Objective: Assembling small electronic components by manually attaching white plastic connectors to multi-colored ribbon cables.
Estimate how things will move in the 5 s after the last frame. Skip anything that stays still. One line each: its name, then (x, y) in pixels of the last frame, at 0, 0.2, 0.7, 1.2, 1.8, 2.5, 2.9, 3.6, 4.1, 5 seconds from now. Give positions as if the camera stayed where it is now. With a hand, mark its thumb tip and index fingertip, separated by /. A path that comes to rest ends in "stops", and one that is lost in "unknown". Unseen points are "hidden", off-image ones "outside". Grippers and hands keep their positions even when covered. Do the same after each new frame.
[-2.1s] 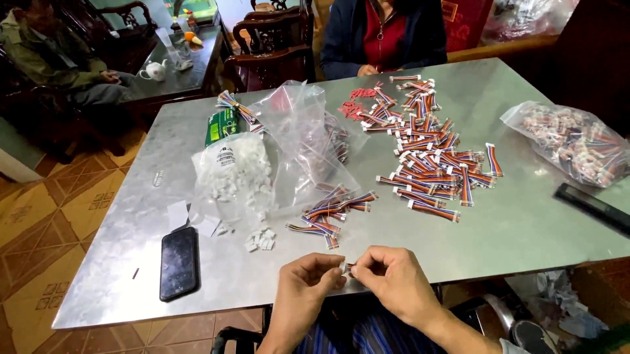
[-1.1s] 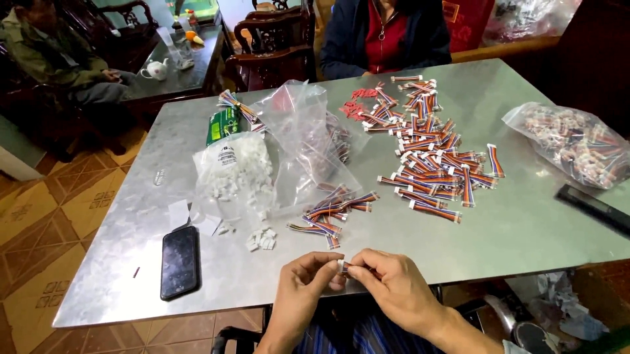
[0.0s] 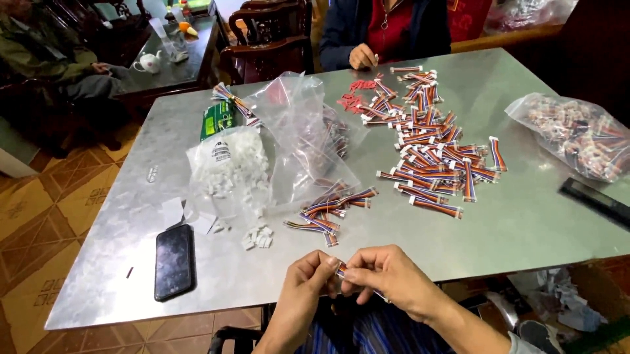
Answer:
multi-colored ribbon cable: (348, 274) (346, 271) (346, 269) (346, 267) (378, 238) (388, 219) hidden hidden (408, 203) (408, 203)
white plastic connector: (337, 265) (335, 265) hidden hidden (367, 234) (375, 215) hidden hidden (392, 186) (392, 186)
multi-colored ribbon cable: hidden hidden hidden hidden hidden hidden hidden (329, 229) (335, 250) (354, 260)
left hand: (336, 258)/(335, 279) (337, 258)/(335, 278) (337, 257)/(337, 274) (337, 257)/(337, 271) (331, 237)/(332, 225) (329, 231)/(338, 229) (334, 238)/(337, 239) (337, 240)/(344, 238) (345, 266)/(346, 247) (357, 288)/(337, 253)
right hand: (342, 274)/(344, 284) (342, 277)/(345, 283) (340, 277)/(342, 284) (339, 271)/(346, 281) (371, 239)/(371, 250) (382, 222)/(380, 227) (373, 191)/(369, 186) (383, 199)/(386, 208) (353, 262)/(347, 252) (346, 262)/(356, 271)

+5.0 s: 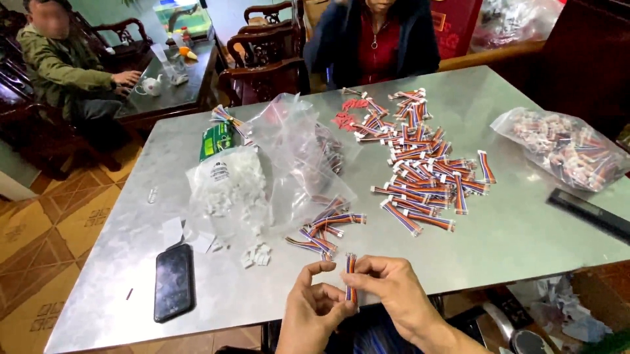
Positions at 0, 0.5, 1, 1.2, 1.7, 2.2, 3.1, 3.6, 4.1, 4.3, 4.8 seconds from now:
multi-colored ribbon cable: (350, 276) (350, 307) (338, 284) (337, 284) (352, 271) (349, 276) (351, 277) stops
left hand: (354, 304)/(334, 269) (344, 283)/(341, 286) (334, 272)/(333, 279) (334, 272)/(331, 281) (274, 263)/(267, 261) (301, 266)/(300, 260) (333, 269)/(339, 267) (338, 280)/(342, 271) stops
right hand: (342, 278)/(352, 287) (341, 295)/(351, 305) (339, 284)/(341, 294) (339, 285)/(339, 296) (349, 274)/(351, 283) (347, 275)/(350, 286) (348, 278)/(346, 288) (354, 282)/(359, 296) (349, 282)/(349, 287) (346, 282)/(348, 291) (346, 285)/(349, 293)

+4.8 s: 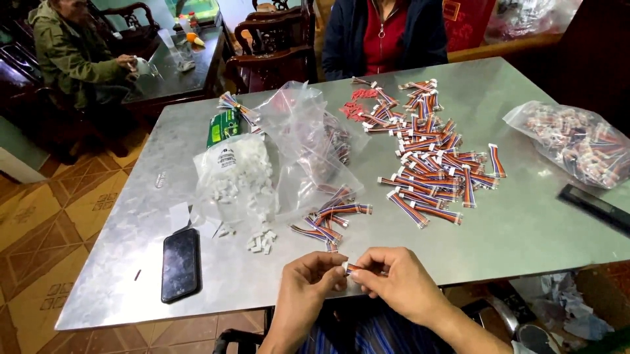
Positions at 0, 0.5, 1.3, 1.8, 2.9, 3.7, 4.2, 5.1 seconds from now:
multi-colored ribbon cable: (355, 269) (351, 269) (346, 273) (357, 266) (407, 218) stops
white plastic connector: (345, 267) (343, 266) (340, 269) (350, 263) (390, 202) stops
multi-colored ribbon cable: hidden hidden hidden hidden hidden (297, 238) (339, 249) (352, 293)
left hand: (344, 268)/(348, 262) (340, 267)/(345, 263) (337, 260)/(339, 277) (347, 262)/(350, 267) (317, 251)/(322, 240) (301, 248)/(301, 264) (344, 271)/(343, 276) (348, 276)/(347, 274)
right hand: (351, 273)/(354, 281) (350, 273)/(350, 273) (344, 276)/(349, 284) (355, 266)/(358, 274) (330, 232)/(321, 226) (326, 220)/(320, 211) (334, 265)/(337, 271) (341, 278)/(347, 290)

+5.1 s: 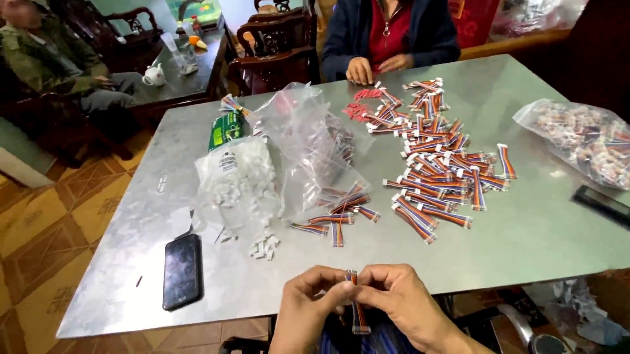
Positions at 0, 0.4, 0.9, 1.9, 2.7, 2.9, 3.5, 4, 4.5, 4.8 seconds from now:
multi-colored ribbon cable: (356, 302) (367, 314) (347, 283) (365, 268) (362, 273) (363, 273) (362, 274) stops
left hand: (352, 284)/(350, 282) (359, 282)/(357, 286) (347, 272)/(344, 285) (321, 259)/(325, 256) (347, 263)/(352, 260) (350, 264)/(354, 263) (349, 273)/(353, 267) stops
right hand: (345, 287)/(351, 300) (349, 293)/(354, 307) (351, 284)/(350, 290) (365, 269)/(369, 280) (363, 272)/(359, 279) (363, 273)/(364, 283) (361, 275)/(356, 281) (360, 274)/(363, 288) (358, 278)/(358, 289) (355, 281)/(353, 288)

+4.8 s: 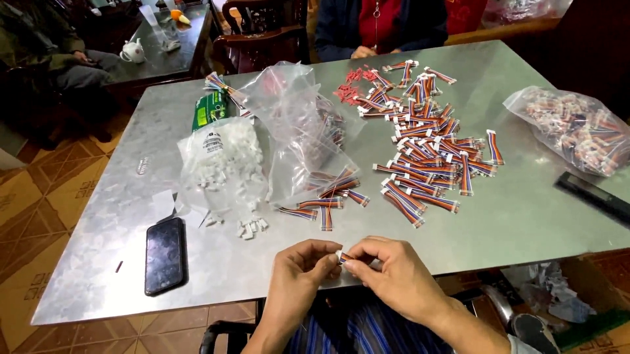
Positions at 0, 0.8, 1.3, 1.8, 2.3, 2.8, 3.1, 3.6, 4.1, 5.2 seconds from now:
multi-colored ribbon cable: (350, 260) (345, 258) (344, 259) (381, 233) (415, 211) stops
white plastic connector: (340, 257) (338, 256) (336, 256) hidden hidden hidden (391, 210) stops
multi-colored ribbon cable: (326, 219) (326, 219) (326, 219) (326, 219) (322, 222) (327, 216) (325, 236) (348, 248) (356, 264) (356, 256)
left hand: (337, 255)/(342, 251) (340, 255)/(344, 265) (334, 248)/(336, 264) (338, 230)/(316, 218) (322, 236)/(315, 239) (330, 231)/(334, 221) (331, 255)/(335, 247) (350, 275)/(328, 251) (364, 292)/(344, 255) (354, 276)/(357, 280)
right hand: (345, 264)/(343, 270) (342, 265)/(343, 275) (343, 264)/(346, 273) (385, 214)/(391, 214) (334, 215)/(342, 208) (342, 209)/(346, 215) (351, 250)/(346, 245) (340, 270)/(351, 279) (345, 258)/(357, 271) (346, 263)/(355, 273)

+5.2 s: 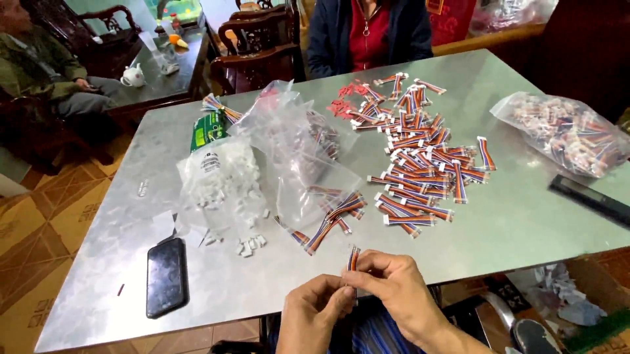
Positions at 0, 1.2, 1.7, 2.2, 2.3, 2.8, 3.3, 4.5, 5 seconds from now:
multi-colored ribbon cable: (352, 267) (353, 304) (354, 301) (355, 264) (352, 257) (349, 261) (342, 268) (343, 273) (348, 276)
white plastic connector: hidden hidden hidden hidden hidden hidden (325, 265) (333, 269) (338, 275)
left hand: (352, 287)/(356, 291) (344, 277)/(344, 282) (340, 274)/(335, 280) (289, 246)/(291, 245) (270, 229)/(270, 224) (265, 211)/(265, 211) (332, 271)/(326, 259) (330, 265)/(340, 257) (331, 273)/(342, 263)
right hand: (342, 275)/(352, 285) (338, 288)/(342, 305) (343, 292)/(356, 301) (350, 262)/(351, 272) (350, 257)/(351, 268) (348, 263)/(352, 272) (343, 269)/(343, 281) (345, 273)/(346, 283) (349, 276)/(353, 290)

